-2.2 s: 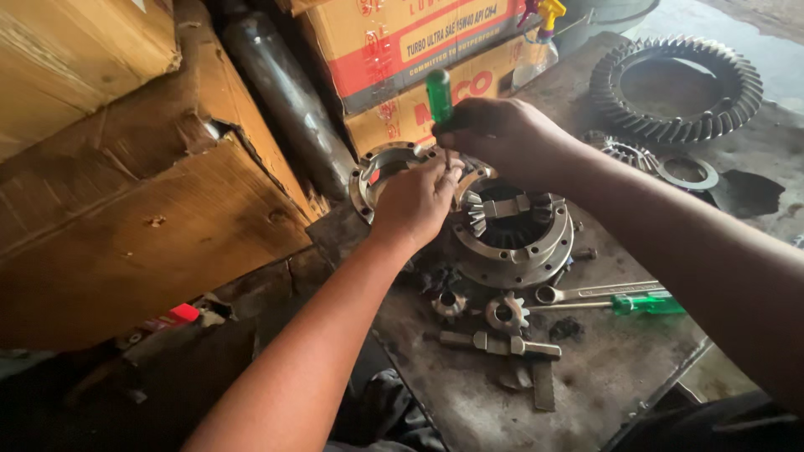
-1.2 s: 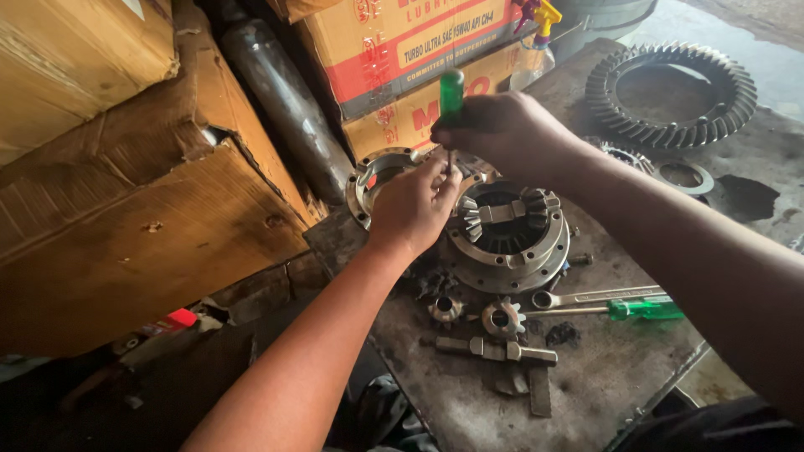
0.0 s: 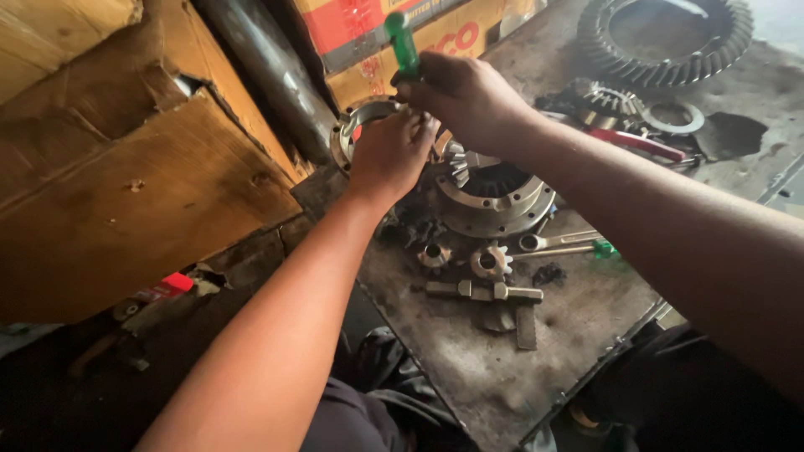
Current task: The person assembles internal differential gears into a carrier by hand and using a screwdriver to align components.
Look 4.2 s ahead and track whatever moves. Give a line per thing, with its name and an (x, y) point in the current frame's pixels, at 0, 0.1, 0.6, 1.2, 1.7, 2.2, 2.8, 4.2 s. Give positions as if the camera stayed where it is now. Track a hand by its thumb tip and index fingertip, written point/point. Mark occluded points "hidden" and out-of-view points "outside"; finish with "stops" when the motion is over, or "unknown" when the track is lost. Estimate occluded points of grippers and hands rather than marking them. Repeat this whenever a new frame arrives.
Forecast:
green-handled screwdriver: (408, 68) (402, 66) (403, 72) (409, 81) (397, 65) (404, 63) (417, 53) (419, 62)
left hand: (426, 118)/(421, 125) (432, 127)/(439, 111) (427, 128)/(419, 137) (430, 128)/(414, 143) (425, 118)/(427, 117) (424, 120)/(423, 119) (422, 118)/(421, 109) (432, 122)/(426, 127)
right hand: (405, 91)/(410, 84) (403, 96)/(409, 94) (405, 104)/(396, 96) (416, 112)/(403, 99) (407, 90)/(393, 78) (397, 85)/(409, 70) (419, 85)/(420, 70) (432, 113)/(401, 89)

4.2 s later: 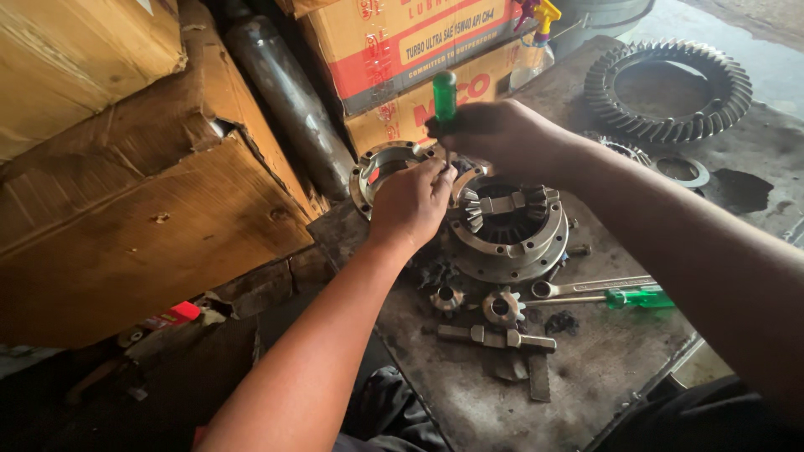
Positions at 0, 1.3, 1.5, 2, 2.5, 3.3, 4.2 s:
green-handled screwdriver: (446, 118) hidden hidden (441, 147) (463, 146) (364, 93) (309, 133)
left hand: (453, 169)/(445, 174) (459, 36)/(471, 75) (460, 46)/(468, 89) (480, 40)/(463, 95) (495, 54)/(493, 100) outside (228, 18)/(266, 57)
right hand: (457, 164)/(429, 141) (458, 169)/(469, 156) (471, 200)/(474, 177) (506, 50)/(482, 53) (508, 69)/(486, 75) (421, 173)/(417, 158) (423, 233)/(414, 229)

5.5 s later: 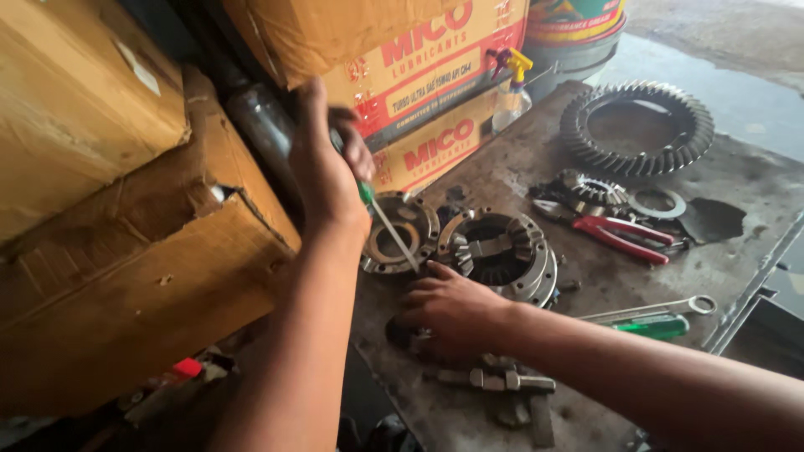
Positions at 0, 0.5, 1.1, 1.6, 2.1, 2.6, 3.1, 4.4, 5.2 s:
green-handled screwdriver: (367, 195) (424, 171) (478, 149) (457, 162) (465, 145) (457, 156) (462, 145) (453, 166) (461, 156)
left hand: (312, 80)/(345, 119) (451, 107)/(470, 142) (467, 188)/(459, 198) (467, 220)/(455, 223) stops
right hand: (410, 348)/(394, 323) (461, 222)/(461, 205) (471, 162)/(474, 150) (457, 181)/(466, 174) (455, 154)/(467, 134) (451, 159)/(445, 137) (451, 157)/(447, 153) (450, 163)/(452, 137) (450, 140)/(452, 120)

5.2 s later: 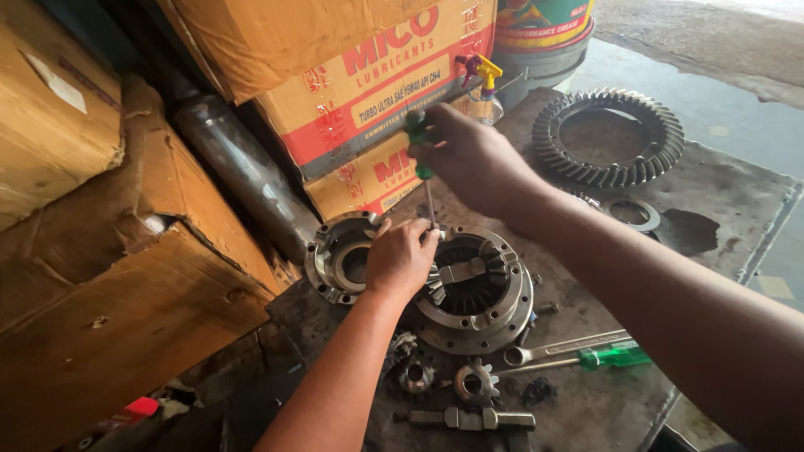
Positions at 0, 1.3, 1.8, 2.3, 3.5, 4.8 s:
right hand: (410, 153)/(414, 129) (412, 156)/(412, 138) (414, 159)/(428, 139) (411, 161)/(410, 118) (413, 149)/(408, 107) (446, 129)/(446, 68)

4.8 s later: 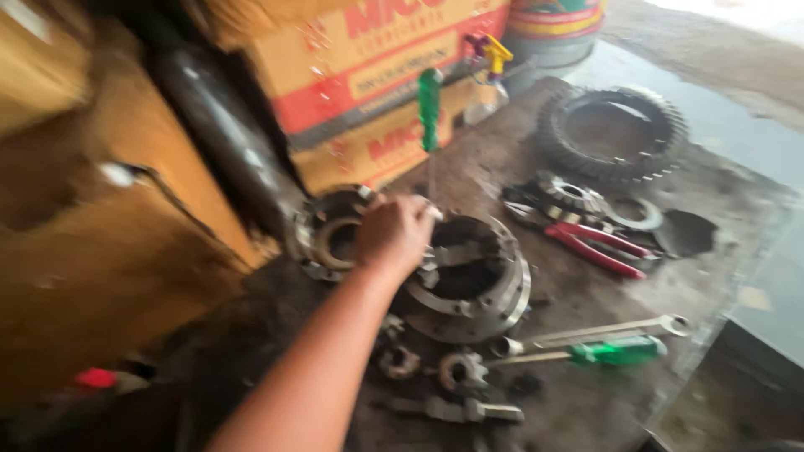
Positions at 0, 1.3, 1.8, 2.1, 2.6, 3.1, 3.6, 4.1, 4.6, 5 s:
green-handled screwdriver: (430, 142) (438, 134) (442, 136) (448, 130) (443, 135) (455, 126) (446, 133) (444, 136) (447, 126) (467, 126)
left hand: (438, 204)/(429, 212) (445, 199)/(439, 201) (449, 189)/(442, 193) (450, 190)/(442, 195) (450, 189)/(440, 194) (448, 193)/(439, 194) (449, 191)/(438, 193) (452, 181)/(444, 184) (448, 188)/(443, 189) (453, 193)/(444, 187)
right hand: (467, 82)/(472, 12) (433, 102)/(436, 60) (439, 113)/(433, 114) (435, 108)/(449, 105) (443, 122)/(448, 113) (446, 97)/(452, 83) (442, 117)/(447, 112) (441, 116)/(447, 89) (444, 104)/(440, 78) (459, 99)/(480, 92)

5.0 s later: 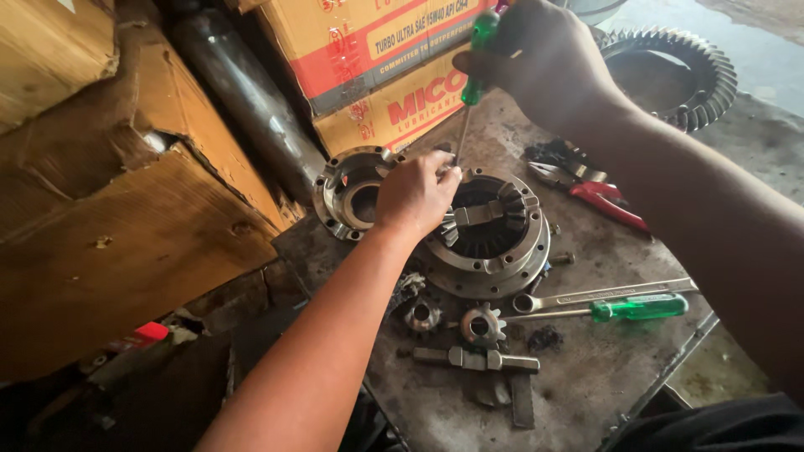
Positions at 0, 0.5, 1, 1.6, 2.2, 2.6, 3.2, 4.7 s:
green-handled screwdriver: (472, 94) (454, 104) (456, 98) (455, 98) (450, 96) (446, 102) (458, 98) (517, 17)
right hand: (464, 65)/(486, 56) (449, 80)/(462, 59) (460, 71)/(465, 63) (469, 69)/(459, 63) (463, 58)/(458, 56) (451, 71)/(453, 64) (457, 59)/(468, 53) (519, 17)/outside

